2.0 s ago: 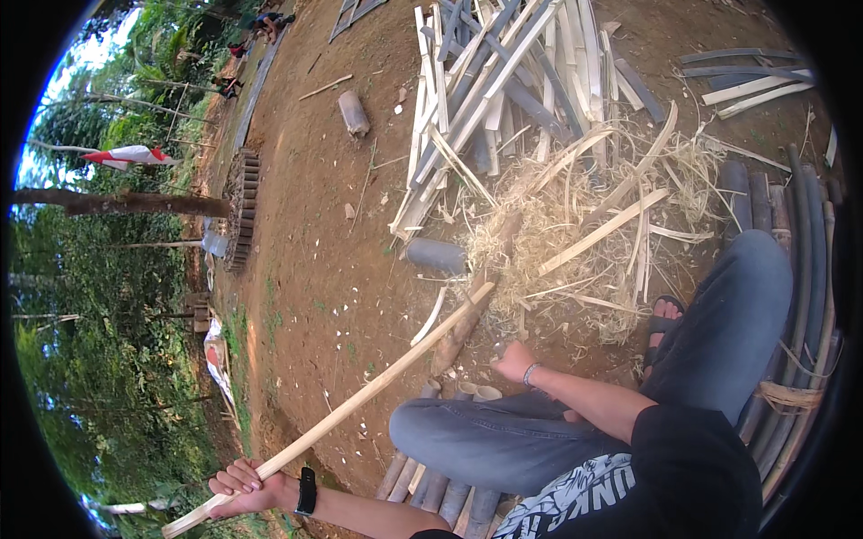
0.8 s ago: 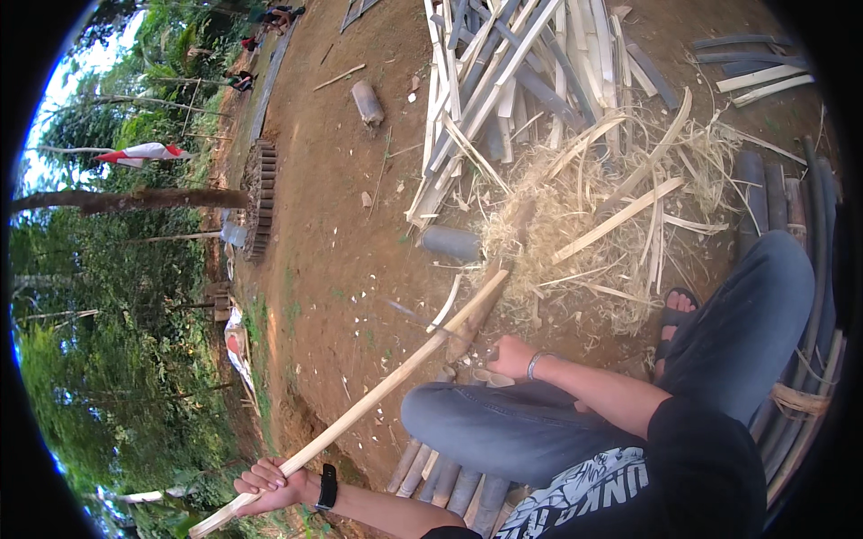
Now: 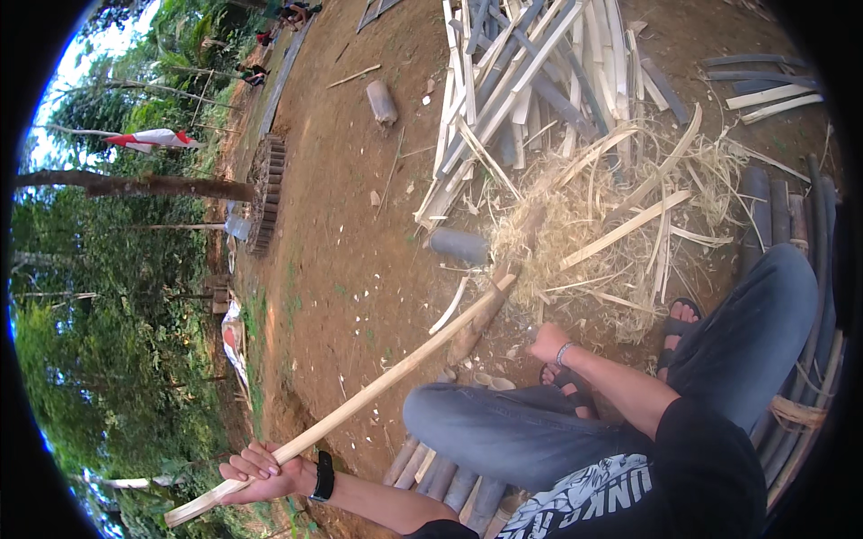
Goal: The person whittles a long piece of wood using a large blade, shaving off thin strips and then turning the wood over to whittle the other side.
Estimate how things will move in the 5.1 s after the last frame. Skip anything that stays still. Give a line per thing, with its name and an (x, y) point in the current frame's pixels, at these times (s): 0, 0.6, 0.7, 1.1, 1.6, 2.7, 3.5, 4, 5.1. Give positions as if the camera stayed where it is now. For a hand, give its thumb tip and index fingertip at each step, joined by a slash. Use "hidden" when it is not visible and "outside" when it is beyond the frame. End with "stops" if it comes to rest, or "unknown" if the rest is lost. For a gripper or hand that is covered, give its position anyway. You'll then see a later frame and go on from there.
long pale bamboo strip: (353, 406) (357, 410) (357, 412) (354, 410) (341, 421) (341, 450) (340, 444) (341, 442) (340, 436)
long steel machete: (504, 299) (512, 296) (480, 314) (420, 352) (422, 362) (435, 353) (426, 356) (433, 347) (452, 341)
left hand: (221, 499)/(243, 475) (226, 510)/(249, 486) (227, 507)/(252, 489) (223, 486)/(252, 490) (222, 487)/(249, 489) (249, 512)/(271, 508) (245, 507)/(266, 503) (240, 505)/(269, 505) (234, 499)/(261, 498)
right hand: (520, 354)/(531, 352) (523, 350)/(535, 350) (504, 363)/(518, 361) (486, 381)/(495, 372) (483, 402)/(491, 394) (488, 414)/(501, 407) (481, 416)/(491, 406) (484, 414)/(495, 406) (496, 403)/(507, 396)

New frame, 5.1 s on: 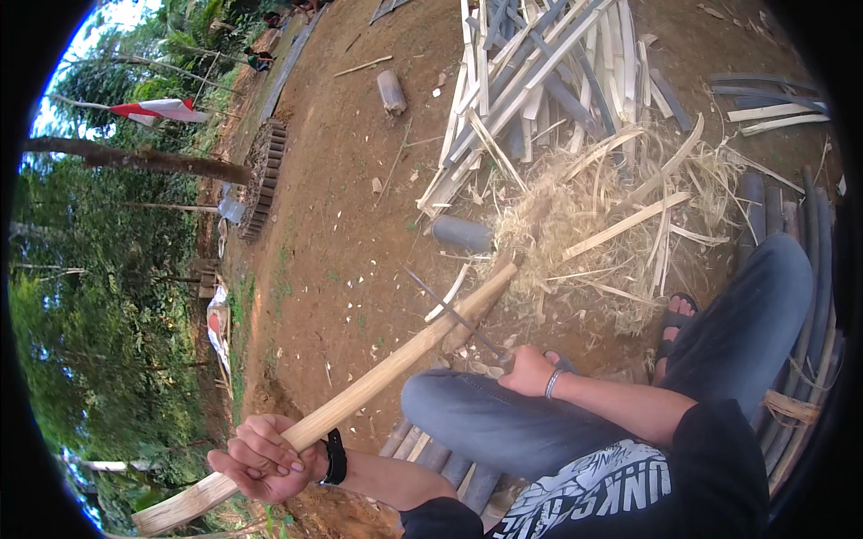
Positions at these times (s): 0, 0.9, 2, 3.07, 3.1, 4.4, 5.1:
long pale bamboo strip: (348, 402) (352, 390) (340, 398) (341, 398) (341, 398) (387, 385) (393, 389)
long steel machete: (458, 318) (479, 306) (416, 338) (429, 330) (436, 321) (479, 314) (514, 281)
left hand: (220, 471)/(251, 472) (211, 462)/(244, 467) (211, 455)/(243, 462) (214, 461)/(249, 468) (214, 463)/(248, 467) (235, 499)/(266, 495) (240, 502)/(271, 502)
right hand: (501, 383)/(512, 378) (508, 371)/(525, 367) (485, 406)/(484, 387) (490, 395)/(500, 390) (494, 390)/(504, 386) (529, 349)/(534, 343) (540, 331)/(547, 328)

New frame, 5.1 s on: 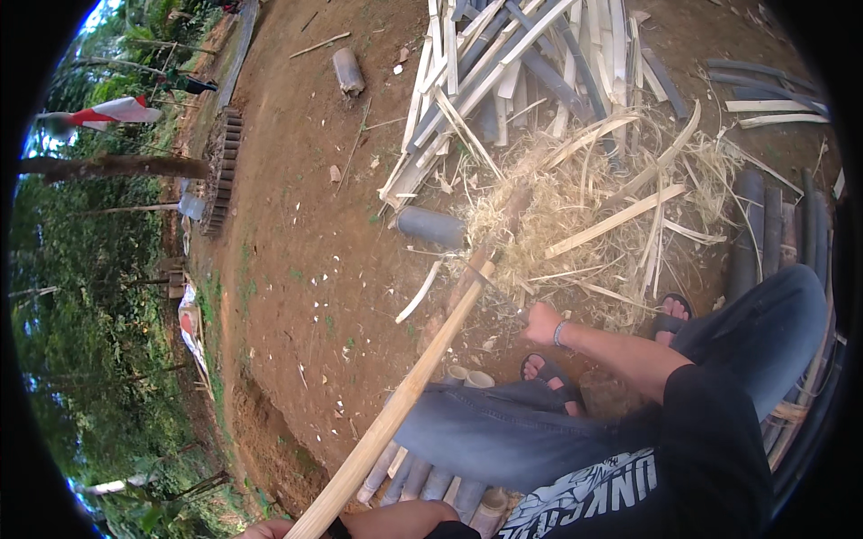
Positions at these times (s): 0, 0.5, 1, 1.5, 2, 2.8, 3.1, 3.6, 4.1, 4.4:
long pale bamboo strip: (369, 449) (372, 446) (322, 467) (309, 452) (301, 434) (310, 435) (311, 432) (317, 439) (314, 462) (308, 456)
long steel machete: (491, 284) (459, 328) (442, 316) (434, 315) (463, 303) (456, 315) (443, 322) (417, 338) (412, 341) (414, 330)
left hand: outside outside (300, 454)/(332, 445) (301, 442)/(336, 437) (294, 425)/(325, 423) (287, 434)/(321, 431) (288, 435)/(322, 432) (293, 440)/(326, 438) (300, 445)/(338, 440) (295, 436)/(334, 432)
right hand: (522, 339)/(529, 334) (517, 350)/(522, 345) (500, 370)/(509, 365) (497, 371)/(507, 365) (501, 366)/(509, 360) (485, 382)/(499, 380) (483, 382)/(496, 377) (479, 393)/(484, 381) (471, 412)/(483, 404) (476, 405)/(489, 399)

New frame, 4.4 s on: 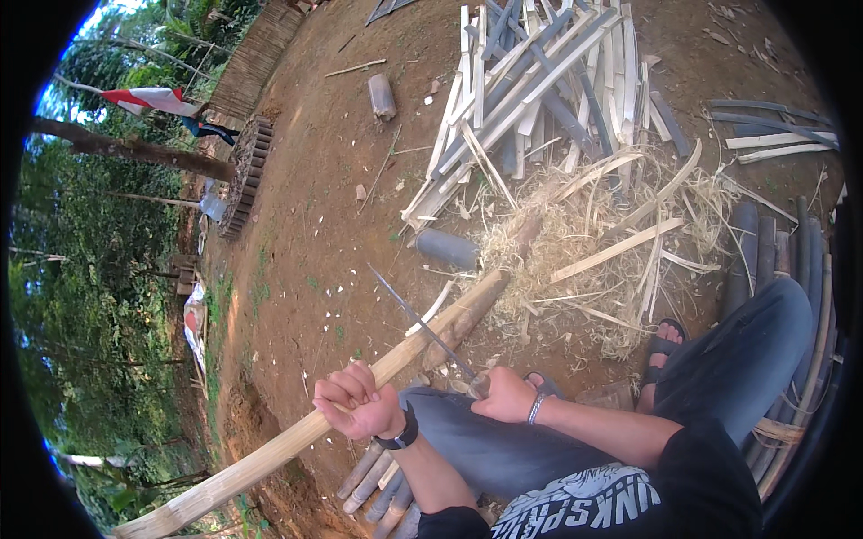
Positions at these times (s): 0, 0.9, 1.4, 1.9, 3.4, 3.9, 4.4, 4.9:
long pale bamboo strip: (318, 422) (317, 426) (324, 422) (359, 395) (369, 373) (373, 368) (364, 375) (367, 365)
long steel machete: (427, 329) (446, 322) (423, 336) (435, 332) (472, 313) (499, 293) (459, 316) (448, 323)
left hand: (310, 400)/(346, 402) (317, 401)/(351, 405) (316, 407)/(349, 408) (320, 414)/(346, 420) (314, 402)/(337, 411) (307, 402)/(332, 410) (298, 394)/(328, 405) (294, 387)/(322, 398)
right hand: (477, 403)/(490, 400) (484, 396)/(488, 386) (485, 393)/(492, 389) (481, 401)/(489, 394) (504, 367)/(512, 364) (513, 366)/(522, 366) (488, 382)/(496, 379) (489, 381)/(500, 377)

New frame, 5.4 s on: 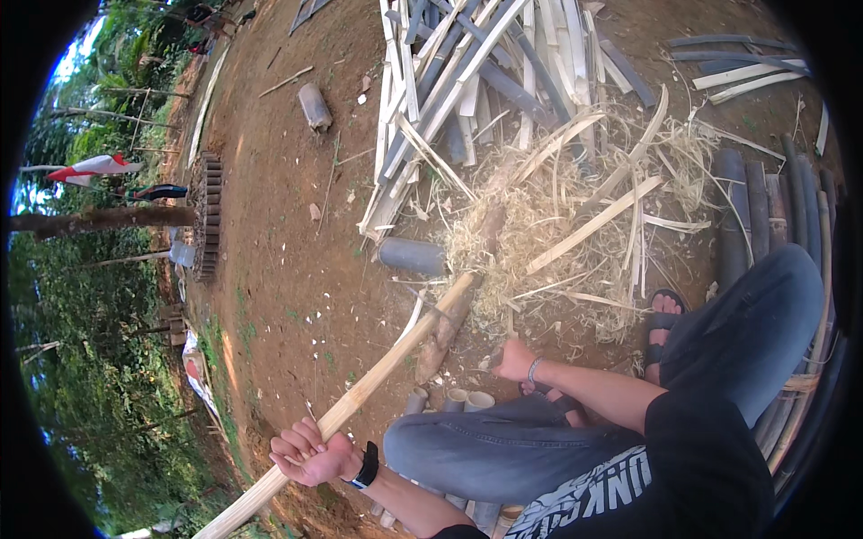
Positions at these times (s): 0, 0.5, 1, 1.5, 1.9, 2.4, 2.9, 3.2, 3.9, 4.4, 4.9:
long pale bamboo strip: (343, 410) (344, 405) (309, 408) (303, 416) (300, 421) (292, 426) (282, 430) (282, 432) (274, 428) (267, 418) (254, 415)
long steel machete: (453, 321) (463, 307) (476, 296) (480, 293) (466, 299) (393, 339) (371, 347) (462, 298) (438, 314) (426, 323) (421, 329)
left hand: (269, 456)/(299, 459) (266, 454)/(295, 458) (249, 429)/(277, 435) (255, 429)/(279, 433) (259, 433)/(279, 434) (256, 428)/(278, 430) (257, 425)/(280, 428) (258, 422)/(284, 428) (251, 417)/(281, 423) (234, 414)/(270, 413) (233, 432)/(267, 405)
right hand: (495, 370)/(504, 364) (499, 361)/(509, 355) (505, 352)/(514, 348) (504, 348)/(518, 348) (496, 353)/(508, 351) (453, 396)/(465, 387) (431, 407)/(444, 396) (481, 361)/(494, 358) (460, 374)/(472, 372) (453, 384)/(466, 380) (449, 386)/(463, 380)

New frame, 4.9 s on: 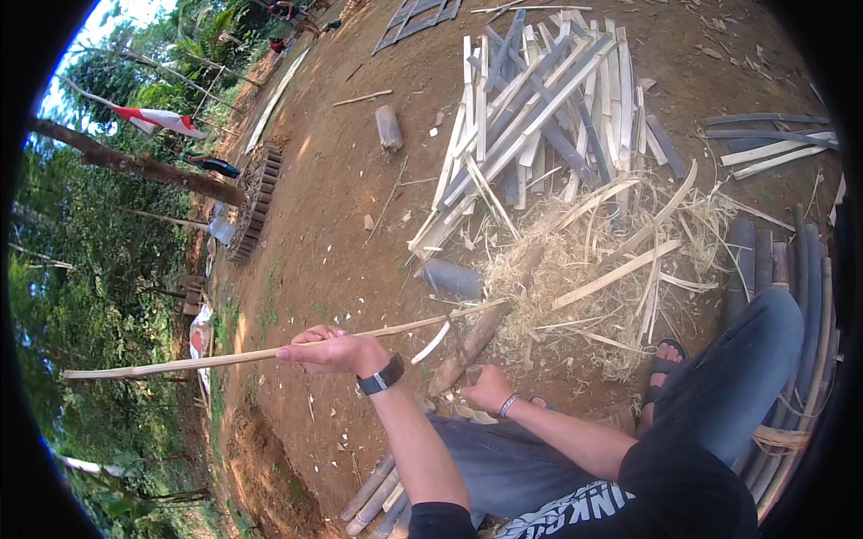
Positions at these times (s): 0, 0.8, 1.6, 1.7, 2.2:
long pale bamboo strip: (299, 349) (312, 365) (289, 377) (266, 373) (135, 291)
long steel machete: (454, 331) (513, 321) (498, 320) (504, 327) (520, 289)
left hand: (275, 357)/(314, 345) (277, 391)/(316, 370) (286, 395)/(330, 369) (286, 381)/(331, 356) (116, 317)/(174, 308)
right hand: (467, 387)/(480, 386) (514, 378)/(525, 378) (501, 385)/(512, 390) (506, 380)/(516, 385) (533, 350)/(543, 352)

